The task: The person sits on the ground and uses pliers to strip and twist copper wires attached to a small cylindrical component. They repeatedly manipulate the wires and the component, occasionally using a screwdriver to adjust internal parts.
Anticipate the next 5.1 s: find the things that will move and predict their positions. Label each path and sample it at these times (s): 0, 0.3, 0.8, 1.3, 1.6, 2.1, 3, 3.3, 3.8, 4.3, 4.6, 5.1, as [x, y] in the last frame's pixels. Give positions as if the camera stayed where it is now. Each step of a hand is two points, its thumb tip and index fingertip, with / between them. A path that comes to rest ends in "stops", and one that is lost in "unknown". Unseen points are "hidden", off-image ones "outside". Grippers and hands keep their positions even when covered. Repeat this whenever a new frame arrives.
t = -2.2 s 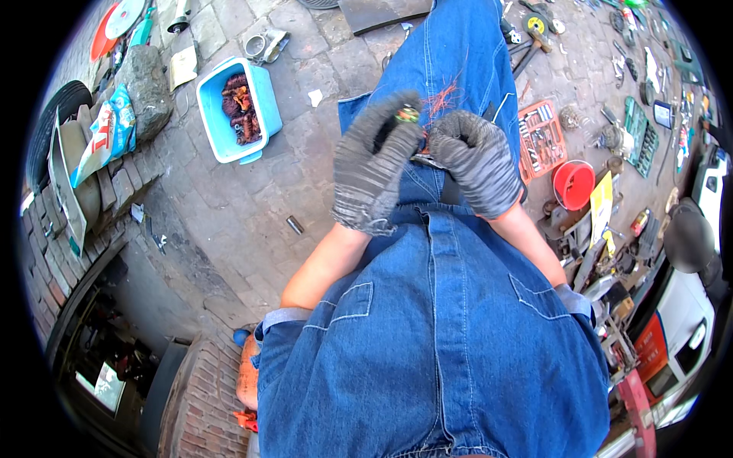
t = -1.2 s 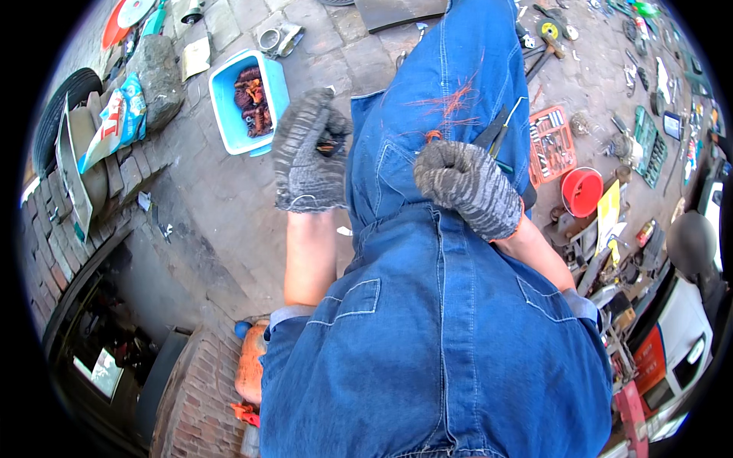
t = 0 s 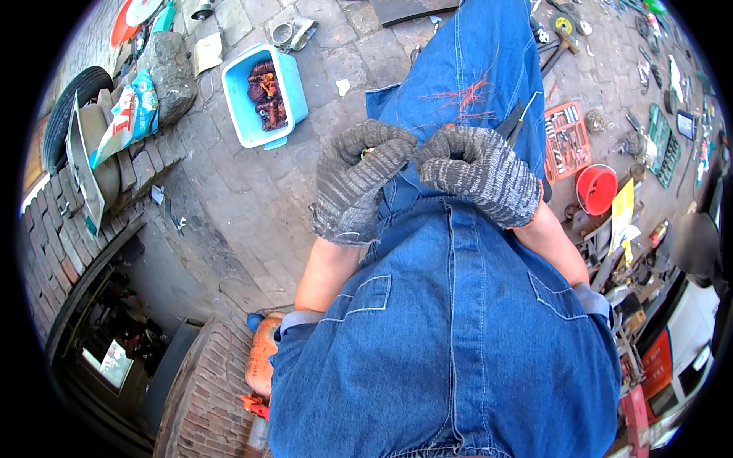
small cylindrical motor armature: [368, 155] [375, 169] [373, 151] [403, 190] [384, 174] [378, 159] [386, 172] [380, 179] [397, 183] [403, 187] [389, 181] [423, 190]
thin copper wire strands: [419, 155] [419, 149] hidden hidden hidden hidden hidden [439, 149] hidden hidden hidden hidden
left hand: [400, 146]/[402, 136] [375, 141]/[379, 128] [397, 144]/[399, 129] [410, 155]/[415, 144] [369, 134]/[372, 124] [408, 149]/[407, 143] [425, 172]/[426, 166] [421, 188]/[419, 168] [402, 154]/[413, 149] [414, 174]/[416, 161] [374, 154]/[382, 157] [421, 167]/[426, 167]
right hand: [425, 174]/[417, 167] [463, 123]/[431, 125] [430, 157]/[428, 161] [424, 180]/[434, 174] [414, 198]/[420, 191] [420, 146]/[416, 128] [444, 161]/[428, 146] [461, 130]/[459, 115] [447, 147]/[438, 124] [458, 134]/[450, 118] [558, 77]/[570, 61] [462, 152]/[457, 145]

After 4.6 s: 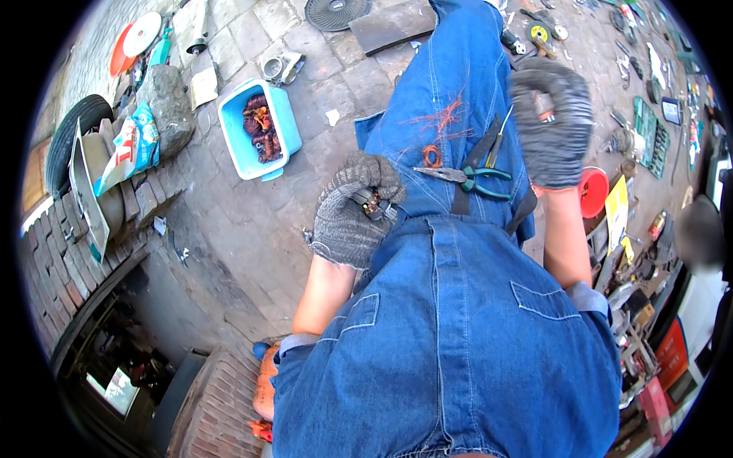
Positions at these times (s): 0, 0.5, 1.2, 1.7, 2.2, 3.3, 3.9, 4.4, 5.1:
small cylindrical motor armature: [372, 203] [404, 208] [381, 182] [377, 172] [396, 154] [373, 151] [366, 157] [377, 161] [399, 176]
green-handled needle-nose pliers: [467, 177] [467, 177] [467, 177] [467, 177] [467, 177] [467, 177] [470, 176] [502, 193] [484, 211]
left hand: [356, 179]/[365, 181] [400, 187]/[406, 187] [366, 155]/[383, 149] [331, 146]/[390, 132] [422, 179]/[404, 118] [388, 166]/[374, 128] [347, 154]/[370, 128] [369, 166]/[383, 132] [399, 195]/[399, 153]
right hand: [524, 85]/[532, 67] [439, 170]/[434, 163] [463, 118]/[468, 103] [475, 120]/[484, 103] [411, 184]/[408, 142] [480, 157]/[486, 131] [484, 193]/[481, 172] [506, 221]/[501, 198] [500, 249]/[485, 231]

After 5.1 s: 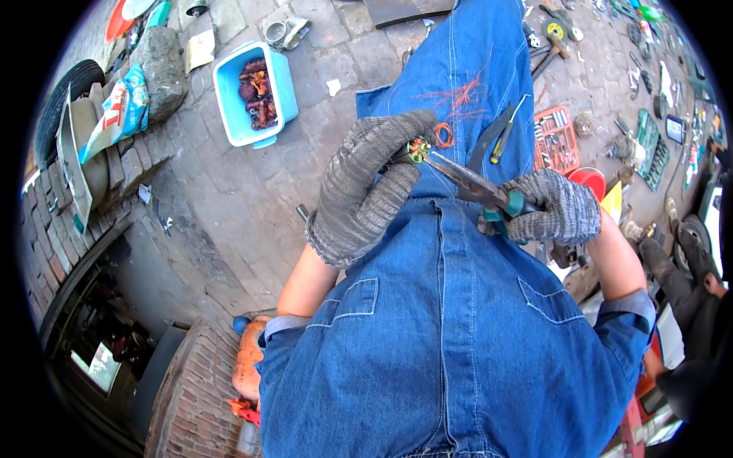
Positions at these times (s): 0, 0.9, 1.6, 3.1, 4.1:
small cylindrical motor armature: [416, 151] [411, 157] [410, 169] [410, 159] [397, 123]
green-handled needle-nose pliers: [495, 199] [491, 205] [494, 208] [480, 210] [483, 178]
left hand: [414, 172]/[419, 126] [409, 171]/[426, 130] [417, 191]/[419, 140] [408, 175]/[429, 140] [393, 109]/[400, 93]
right hand: [508, 240]/[493, 219] [496, 236]/[500, 245] [491, 237]/[504, 220] [473, 238]/[478, 241] [470, 198]/[493, 189]

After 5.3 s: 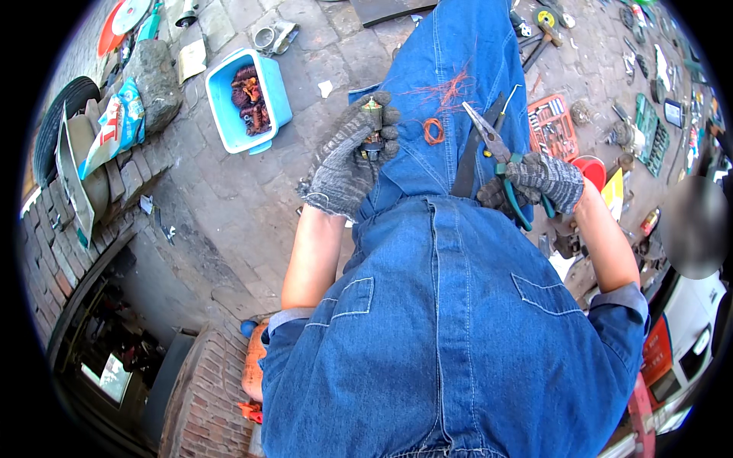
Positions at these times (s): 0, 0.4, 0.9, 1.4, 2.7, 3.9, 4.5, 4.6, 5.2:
small cylindrical motor armature: [372, 124] [414, 114] [434, 114] [440, 117] [442, 120] [456, 123] [449, 110] [448, 110] [444, 107]
green-handled needle-nose pliers: [502, 155] [503, 151] [505, 148] [503, 153] [496, 167] [497, 171] [497, 161] stops
left hand: [369, 113]/[384, 97] [417, 112]/[426, 96] [444, 119]/[444, 100] [441, 118]/[450, 114] [424, 103]/[449, 95] [446, 110]/[468, 107] [438, 95]/[460, 98] [438, 95]/[459, 96] [434, 91]/[455, 89]
right hand: [506, 173]/[491, 189] [509, 173]/[498, 186] [514, 171]/[500, 185] [509, 179]/[502, 190] [500, 201]/[502, 198] [505, 204]/[493, 195] [502, 188]/[494, 183] stops

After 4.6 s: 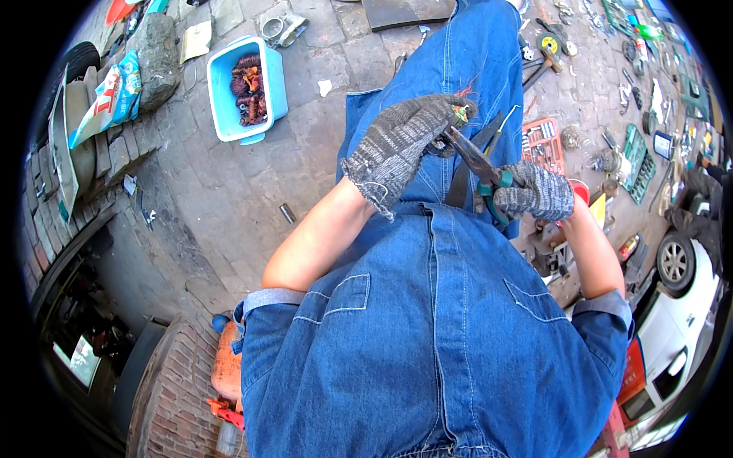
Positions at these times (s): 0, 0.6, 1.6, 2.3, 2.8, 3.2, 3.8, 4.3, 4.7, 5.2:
small cylindrical motor armature: [454, 121] [449, 118] [453, 112] [453, 106] [456, 111] [461, 117] [457, 114] [451, 118] [446, 95] [431, 91]
left hand: [447, 106]/[465, 110] [443, 102]/[462, 102] [442, 91]/[466, 91] [444, 88]/[464, 89] [446, 87]/[469, 90] [454, 103]/[470, 102] [453, 102]/[466, 103] [447, 106]/[459, 103] [444, 82]/[451, 78] [422, 68]/[447, 71]
right hand: [493, 203]/[487, 198] [497, 204]/[488, 203] [508, 212]/[498, 206] [498, 190]/[497, 202] [497, 196]/[488, 202] [500, 196]/[496, 205] [499, 193]/[490, 202] [478, 208]/[476, 199] [477, 192]/[477, 184] [470, 194]/[471, 193]

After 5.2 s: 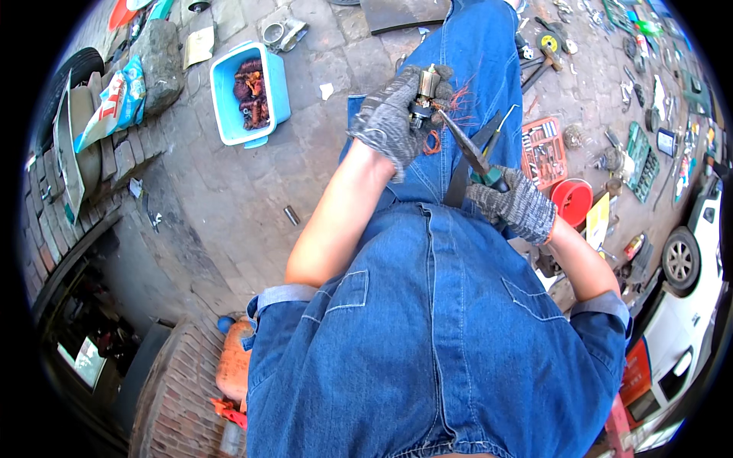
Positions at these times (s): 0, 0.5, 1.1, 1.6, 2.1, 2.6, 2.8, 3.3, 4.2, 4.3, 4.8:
small cylindrical motor armature: [426, 92] [420, 93] [419, 103] [288, 118] [306, 124] [328, 131] [336, 142] [364, 156] [410, 181] [406, 179] [406, 164]
green-handled needle-nose pliers: [484, 171] [485, 183] [482, 190] [490, 210] [489, 211] [494, 219] [495, 213] [495, 215] [493, 215] [491, 213] [487, 197]
long bundle of copper wire strands: [438, 110] [426, 115] [428, 134] [420, 132] [423, 148] [430, 148] [430, 137] [440, 153] [430, 143] [426, 139] [427, 135]
left hand: [417, 70]/[442, 71] [409, 64]/[421, 66] [436, 95]/[436, 101] [286, 87]/[302, 86] [420, 149]/[432, 144] [326, 92]/[335, 83] [372, 130]/[364, 105] [420, 153]/[422, 133] [435, 153]/[445, 146] [429, 151]/[439, 147] [416, 123]/[423, 122]
right hand: [469, 193]/[470, 192] [469, 211]/[472, 210] [469, 218]/[469, 216] [476, 241]/[475, 227] [472, 240]/[472, 224] [479, 250]/[475, 237] [479, 244]/[474, 235] [482, 246]/[477, 240] [481, 254]/[472, 242] [483, 256]/[473, 240] [477, 227]/[468, 207]

